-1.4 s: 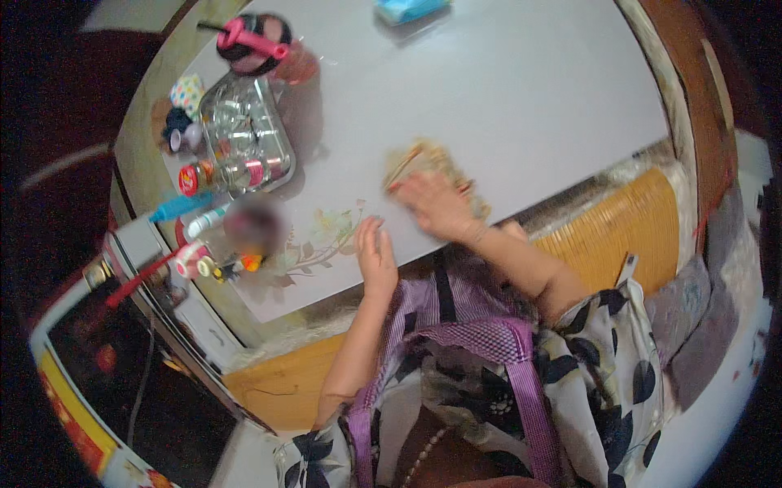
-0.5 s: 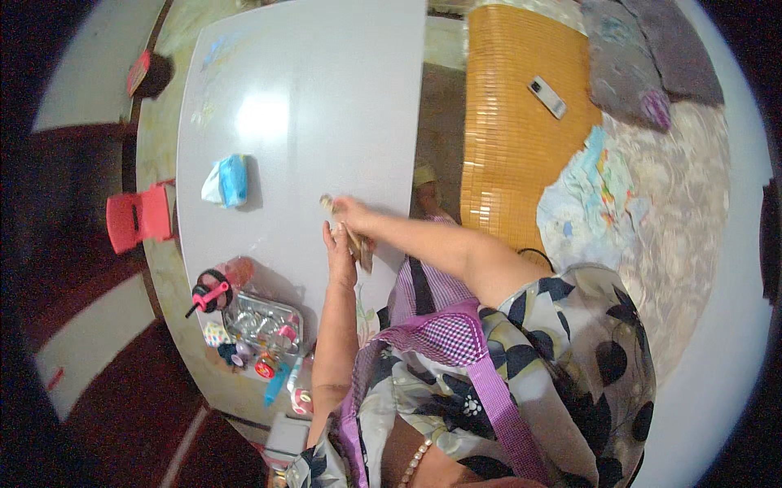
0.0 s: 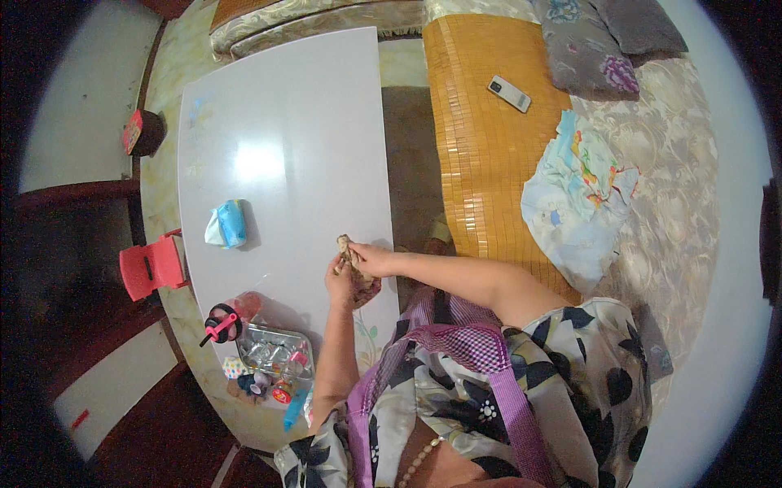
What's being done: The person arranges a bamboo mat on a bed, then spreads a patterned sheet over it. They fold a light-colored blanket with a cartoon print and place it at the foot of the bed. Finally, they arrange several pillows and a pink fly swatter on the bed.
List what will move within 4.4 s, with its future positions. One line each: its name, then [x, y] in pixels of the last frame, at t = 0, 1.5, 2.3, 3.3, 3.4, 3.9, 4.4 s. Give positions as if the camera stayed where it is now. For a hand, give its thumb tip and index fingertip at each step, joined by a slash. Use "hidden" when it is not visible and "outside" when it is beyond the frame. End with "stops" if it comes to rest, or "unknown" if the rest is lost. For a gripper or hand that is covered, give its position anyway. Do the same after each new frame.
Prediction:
yellow bamboo mat: [489, 183] [485, 161] [469, 131] [495, 102] [499, 110] [471, 161] [454, 192]
left hand: [347, 259]/[342, 251] [404, 110]/[393, 118] [407, 72]/[403, 76] [433, 29]/[429, 34] [431, 43]/[425, 48] [427, 124]/[426, 138] [438, 154]/[429, 162]
right hand: [354, 263]/[345, 249] [535, 130]/[541, 128] [560, 130]/[564, 133] [545, 88]/[554, 88] [544, 94]/[554, 93] [476, 198]/[490, 198] [464, 302]/[443, 296]

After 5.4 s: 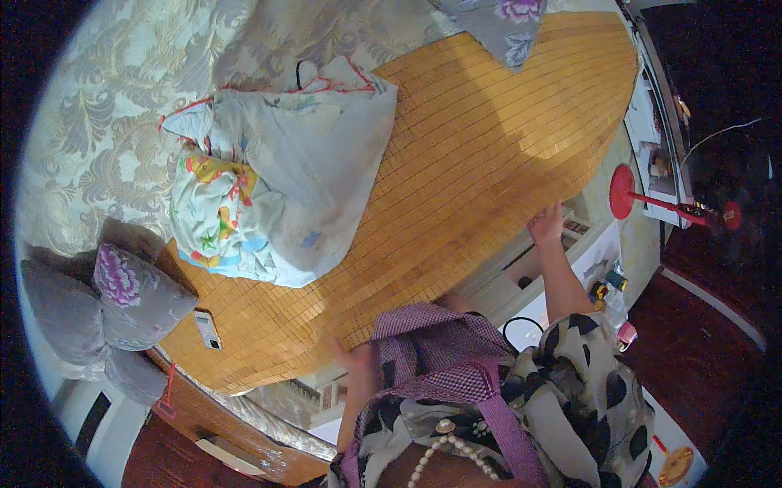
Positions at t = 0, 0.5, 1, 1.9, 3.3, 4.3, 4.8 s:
yellow bamboo mat: [422, 207] [430, 166] [462, 147] [481, 185] [481, 145] [450, 125] [450, 125]
gray floral pillow: [501, 22] [501, 22] [501, 22] [501, 22] [501, 22] outside outside
left hand: [331, 334]/[342, 316] [395, 282]/[410, 276] [444, 250]/[438, 243] [455, 263]/[458, 254] [462, 204]/[461, 197] [446, 210]/[439, 223] [461, 125]/[450, 134]
right hand: [554, 199]/[537, 194] [546, 194]/[535, 187] [584, 176]/[570, 167] [603, 154]/[595, 154] [597, 89]/[593, 86] outside/[516, 5] [562, 27]/[563, 32]

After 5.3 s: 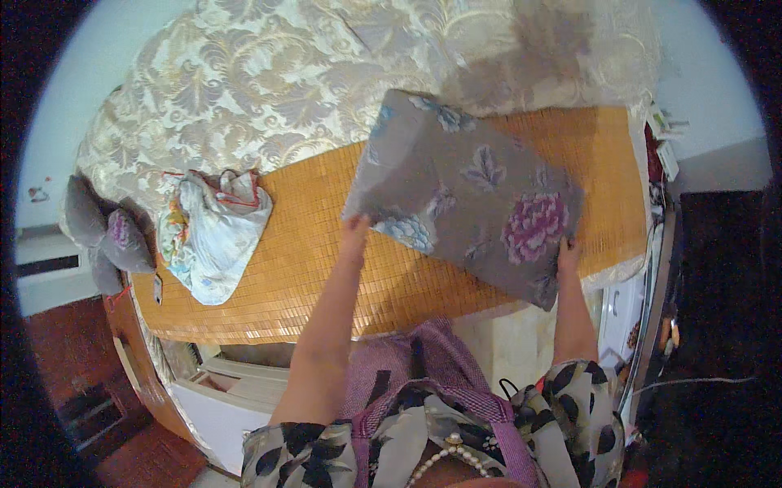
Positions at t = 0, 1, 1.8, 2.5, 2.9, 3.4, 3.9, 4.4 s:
cream and gold patterned sheet: [342, 67] [342, 67] [373, 76] [370, 76] [380, 77] [373, 71] [366, 68] [384, 68]
left hand: [366, 215]/[361, 213] [325, 159]/[326, 156] outside outside outside outside outside outside
right hand: [568, 238]/[576, 237] [514, 199]/[513, 194] outside outside outside outside outside outside

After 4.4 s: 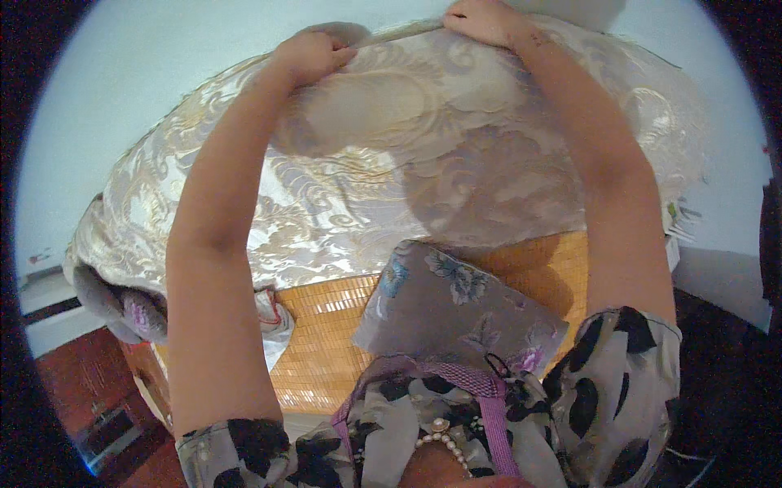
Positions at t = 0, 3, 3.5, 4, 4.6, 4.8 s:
cream and gold patterned sheet: [391, 159] [405, 165] [450, 167] [494, 161] [579, 163] [582, 158]
right hand: [451, 26]/[458, 21] [467, 232]/[464, 223] [515, 264]/[511, 251] [626, 221]/[637, 214] [675, 156]/[679, 155] [687, 135]/[690, 136]

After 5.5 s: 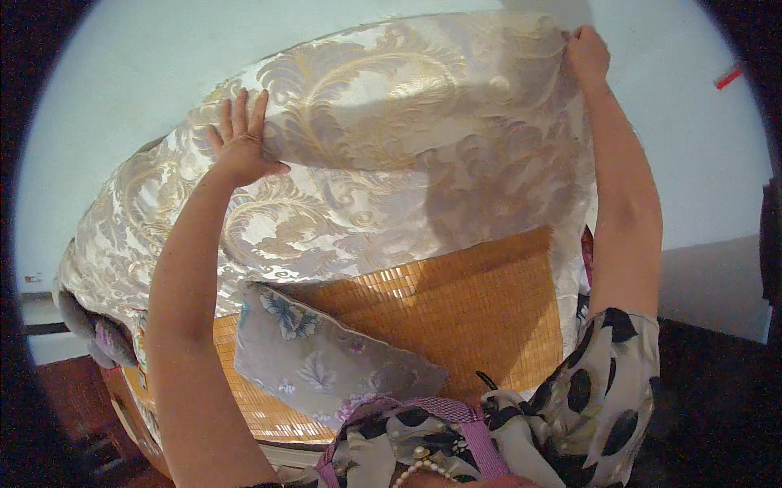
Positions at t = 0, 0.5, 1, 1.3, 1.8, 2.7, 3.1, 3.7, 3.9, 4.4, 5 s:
cream and gold patterned sheet: [354, 171] [350, 168] [337, 174] [344, 169] [343, 172] [341, 170] [341, 170] [343, 173] [336, 170] [325, 186] [330, 180]
right hand: [555, 32]/[571, 37] [515, 22]/[515, 9] [480, 21]/[501, 25] [480, 13]/[486, 11] [476, 25]/[481, 25] [508, 17]/[519, 19] [533, 30]/[544, 34] [533, 22]/[535, 31] [531, 17]/[538, 22] [532, 25]/[540, 23] [531, 9]/[525, 4]

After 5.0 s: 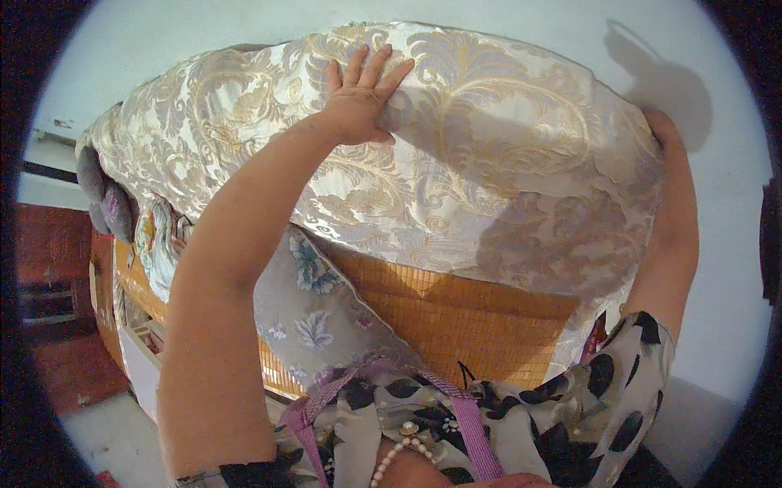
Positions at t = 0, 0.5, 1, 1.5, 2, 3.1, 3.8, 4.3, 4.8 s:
cream and gold patterned sheet: [403, 165] [392, 182] [389, 202] [434, 201] [475, 211] [503, 208] stops
left hand: [372, 139]/[400, 65] [373, 135]/[391, 55] [372, 136]/[394, 59] [432, 120]/[440, 60] [578, 117]/[585, 88] [581, 99]/[589, 72] [581, 98]/[588, 70] unknown
right hand: [648, 103]/[647, 99] [496, 38]/[509, 49] [523, 106]/[535, 99] [581, 141]/[605, 126] [575, 199]/[595, 186] [555, 272]/[571, 281] [524, 318]/[541, 315] stops

